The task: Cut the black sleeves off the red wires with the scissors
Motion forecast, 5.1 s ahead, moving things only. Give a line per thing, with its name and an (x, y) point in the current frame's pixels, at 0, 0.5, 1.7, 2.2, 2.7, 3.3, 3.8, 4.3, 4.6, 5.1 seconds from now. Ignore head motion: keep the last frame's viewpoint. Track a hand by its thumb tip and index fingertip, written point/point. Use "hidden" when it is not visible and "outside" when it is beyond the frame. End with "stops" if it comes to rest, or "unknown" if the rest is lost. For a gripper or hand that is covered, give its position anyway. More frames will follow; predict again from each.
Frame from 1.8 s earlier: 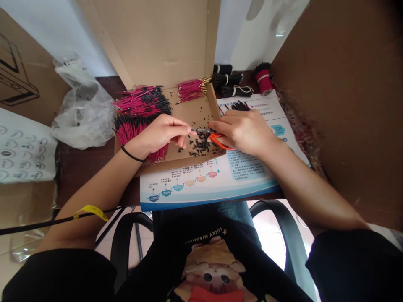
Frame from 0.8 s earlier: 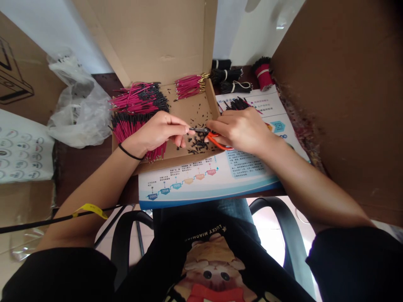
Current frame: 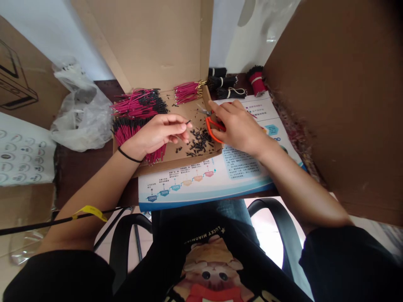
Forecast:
orange-handled scissors: (210, 124) (203, 129) (209, 116) stops
red wire with black sleeve: (187, 123) (194, 123) (193, 132) (192, 141) (194, 127) (206, 127) (153, 87) (148, 87) (185, 79) hidden
left hand: (188, 126)/(191, 128) (194, 126)/(193, 131) (197, 140)/(194, 146) (197, 147)/(192, 155) (198, 123)/(184, 130) (209, 138)/(201, 153) (150, 94)/(148, 105) (146, 62)/(141, 80) (187, 73)/(185, 73) (177, 89)/(178, 89)
right hand: (215, 126)/(206, 106) (202, 118)/(197, 120) (195, 135)/(194, 131) (193, 142)/(194, 141) (195, 124)/(195, 128) (214, 108)/(212, 114) (205, 129)/(199, 133) (197, 137)/(190, 137) (196, 140)/(186, 135) (197, 140)/(187, 136)

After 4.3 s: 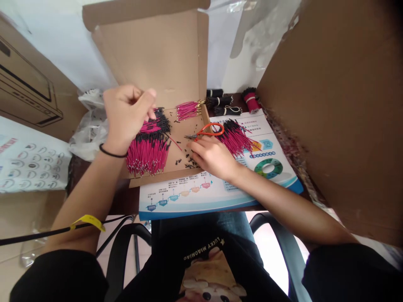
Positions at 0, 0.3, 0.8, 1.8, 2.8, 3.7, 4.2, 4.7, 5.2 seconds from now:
orange-handled scissors: (207, 131) (207, 131) (207, 131) (207, 131) (201, 139) (207, 138) (204, 151) (202, 152) (200, 152)
red wire with black sleeve: (153, 109) (185, 100) hidden hidden hidden hidden hidden hidden hidden
red wire with black sleeve: hidden hidden hidden hidden (147, 96) (185, 131) stops
left hand: (152, 91)/(147, 104) (188, 95)/(186, 95) (178, 108)/(180, 108) (167, 129)/(168, 130) (159, 100)/(150, 99) (186, 129)/(189, 135) (188, 131)/(188, 137) (190, 134)/(187, 136) (189, 134)/(186, 135)
right hand: (194, 151)/(188, 150) (193, 153)/(186, 148) (194, 153)/(186, 149) (193, 153)/(185, 148) (214, 138)/(201, 128) (208, 139)/(203, 128) (196, 154)/(196, 141) (193, 151)/(195, 145) (192, 149)/(196, 148)

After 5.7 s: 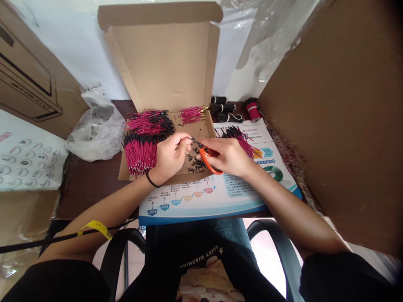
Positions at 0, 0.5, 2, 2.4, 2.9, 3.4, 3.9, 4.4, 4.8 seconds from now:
orange-handled scissors: (207, 157) (207, 158) (204, 155) (204, 155) (205, 156) (205, 155) (206, 155) (209, 150) (213, 141)
left hand: (189, 138)/(191, 141) (195, 141)/(189, 153) (192, 139)/(189, 137) (190, 138)/(189, 140) (190, 137)/(190, 148) (190, 140)/(188, 140) (189, 138)/(189, 145) (182, 133)/(187, 142) (192, 140)/(196, 147)
right hand: (199, 156)/(196, 144) (201, 158)/(194, 144) (199, 152)/(197, 142) (199, 153)/(195, 143) (199, 152)/(195, 144) (201, 150)/(197, 141) (201, 150)/(196, 141) (207, 144)/(201, 135) (213, 140)/(207, 121)

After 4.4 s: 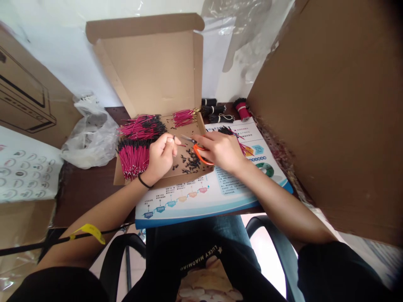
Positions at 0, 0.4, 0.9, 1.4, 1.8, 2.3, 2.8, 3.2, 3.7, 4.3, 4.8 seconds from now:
orange-handled scissors: (199, 151) (202, 142) (196, 152) (197, 134) (197, 134) (197, 134) (197, 134) (197, 134) (197, 134) (202, 143) (209, 144)
red wire with black sleeve: (174, 138) (181, 142) (187, 145) (189, 145) (187, 146) (190, 147) (190, 145) (189, 145) (182, 141) (185, 141) (188, 147)
left hand: (173, 136)/(179, 145) (183, 142)/(187, 148) (188, 145)/(191, 152) (189, 145)/(192, 153) (190, 148)/(184, 160) (189, 149)/(185, 161) (188, 147)/(188, 156) (187, 147)/(190, 152) (181, 143)/(188, 146) (184, 143)/(189, 147) (186, 147)/(191, 151)
right hand: (199, 146)/(193, 137) (205, 141)/(197, 123) (199, 144)/(192, 143) (196, 140)/(190, 137) (193, 146)/(189, 148) (194, 145)/(191, 148) (195, 141)/(191, 146) (197, 140)/(192, 144) (194, 149)/(194, 154) (207, 143)/(201, 136) (212, 141)/(203, 134)

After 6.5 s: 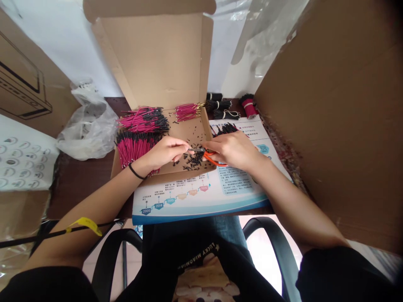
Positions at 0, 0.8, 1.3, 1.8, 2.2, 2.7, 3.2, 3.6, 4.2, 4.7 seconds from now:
orange-handled scissors: (210, 157) (210, 158) (210, 159) (213, 144) (207, 138) (204, 135) (211, 128) stops
red wire with black sleeve: (191, 149) (191, 150) (191, 150) (191, 144) (189, 142) (189, 141) (192, 141) (193, 143) stops
left hand: (188, 148)/(192, 155) (189, 149)/(192, 156) (188, 148)/(193, 153) (189, 145)/(192, 150) (188, 143)/(189, 147) (191, 140)/(189, 146) (194, 141)/(192, 146) (196, 143)/(194, 149) (196, 142)/(194, 149) (196, 141)/(193, 152)
right hand: (209, 151)/(207, 149) (209, 153)/(210, 151) (206, 153)/(211, 152) (213, 142)/(211, 137) (215, 137)/(203, 124) (208, 134)/(201, 135) (193, 139)/(191, 142) (194, 139)/(192, 145) (193, 139)/(192, 144) (195, 141)/(195, 142)

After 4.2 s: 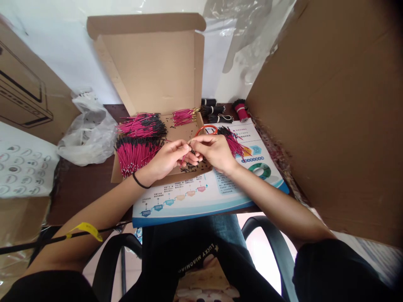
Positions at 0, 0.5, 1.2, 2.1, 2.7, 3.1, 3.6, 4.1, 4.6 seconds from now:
orange-handled scissors: (205, 131) (205, 131) (205, 131) (205, 131) (205, 131) (205, 131) (205, 136) (202, 139) (207, 141)
red wire with black sleeve: (189, 146) (190, 147) (190, 148) (196, 157) (174, 129) (188, 113) (185, 118) hidden hidden
red wire with black sleeve: hidden hidden hidden (179, 142) (179, 142) (179, 142) (179, 142) (181, 144) (196, 151)
left hand: (192, 145)/(191, 152) (192, 145)/(190, 155) (191, 150)/(188, 146) (193, 167)/(195, 172) (171, 138)/(171, 138) (185, 113)/(187, 114) (180, 119)/(182, 122) (175, 139)/(174, 144) (192, 148)/(191, 151)
right hand: (189, 142)/(189, 147) (191, 144)/(191, 145) (190, 149)/(190, 150) (198, 140)/(195, 146) (201, 145)/(200, 149) (198, 154)/(192, 155) (206, 142)/(199, 140) (208, 142)/(200, 127) (203, 143)/(203, 135)

